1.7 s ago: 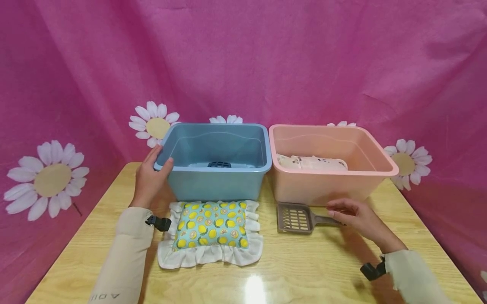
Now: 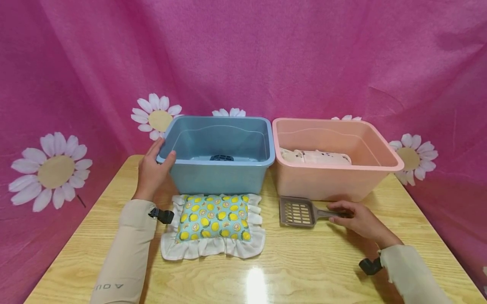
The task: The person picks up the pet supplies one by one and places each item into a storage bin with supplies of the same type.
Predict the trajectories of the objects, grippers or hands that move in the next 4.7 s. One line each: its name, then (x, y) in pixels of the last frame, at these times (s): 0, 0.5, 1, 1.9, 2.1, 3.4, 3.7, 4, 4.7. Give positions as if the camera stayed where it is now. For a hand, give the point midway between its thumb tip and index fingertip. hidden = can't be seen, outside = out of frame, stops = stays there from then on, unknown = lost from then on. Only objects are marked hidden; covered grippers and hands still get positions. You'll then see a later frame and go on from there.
gray-brown litter scoop: (307, 213) (308, 212) (307, 212) (307, 211) (307, 211) (305, 209) (303, 209) (302, 208) (302, 201)

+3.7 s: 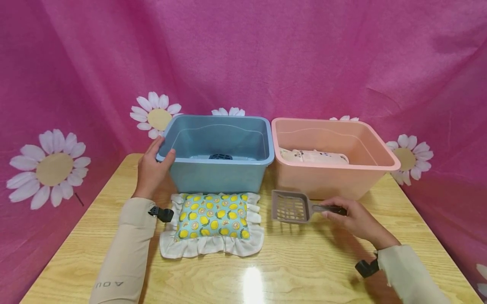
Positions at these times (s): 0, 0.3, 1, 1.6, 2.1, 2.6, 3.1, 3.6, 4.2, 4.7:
gray-brown litter scoop: (302, 208) (301, 206) (301, 199) (301, 194) (302, 186) (302, 184) (301, 179) (292, 167) (283, 153) (274, 145)
right hand: (320, 208) (319, 207) (321, 200) (321, 195) (323, 190) (325, 188) (326, 184) (319, 174) (308, 159) (298, 152)

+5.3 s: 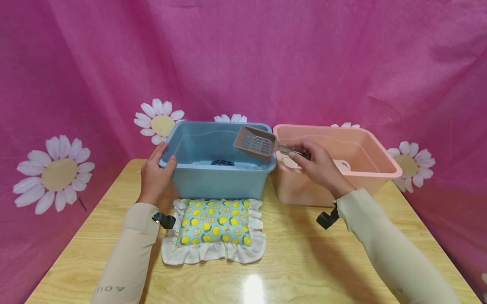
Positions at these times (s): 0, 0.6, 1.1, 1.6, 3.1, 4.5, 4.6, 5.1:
gray-brown litter scoop: (267, 144) (259, 142) (254, 139) (249, 141) (232, 138) (226, 162) hidden hidden
right hand: (289, 151) (280, 148) (276, 146) (271, 147) (253, 142) (244, 153) stops

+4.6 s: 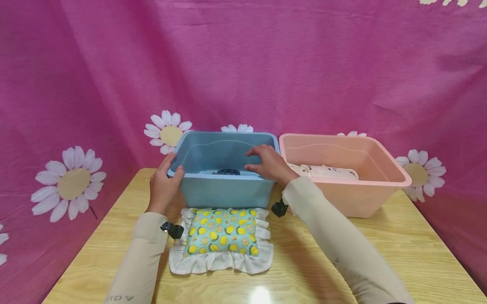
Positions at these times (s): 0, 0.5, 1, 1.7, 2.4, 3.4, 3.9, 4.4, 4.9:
right hand: (249, 162) (249, 162) (249, 161) (256, 170) (242, 205) (234, 212) (229, 213) (225, 218) (222, 223)

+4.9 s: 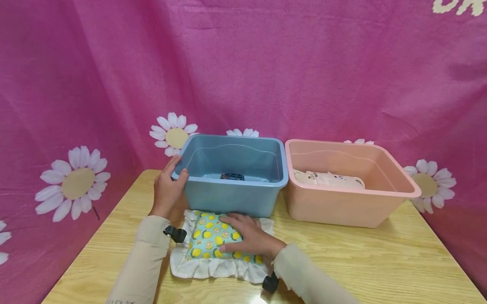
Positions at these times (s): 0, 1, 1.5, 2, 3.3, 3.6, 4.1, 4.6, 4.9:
lemon-print ruffled pillow: (226, 241) (224, 243) (227, 246) (229, 249) (244, 256) (250, 257) (267, 258) (280, 254) (286, 244)

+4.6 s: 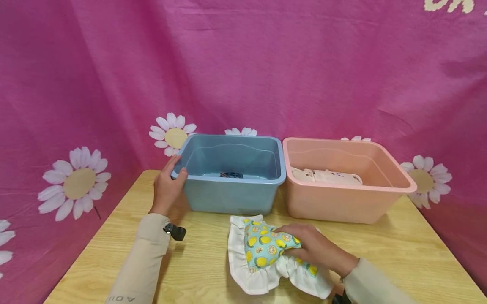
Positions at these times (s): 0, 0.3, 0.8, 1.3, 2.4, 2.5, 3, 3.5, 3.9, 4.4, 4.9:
lemon-print ruffled pillow: (278, 250) (284, 240) (292, 223) (318, 203) (338, 163) (339, 161) (344, 152) (342, 153) (335, 159) (332, 162) (331, 164)
right hand: (279, 239) (285, 232) (296, 216) (322, 198) (347, 163) (347, 161) (348, 151) (344, 152) (333, 158) (328, 162) (328, 164)

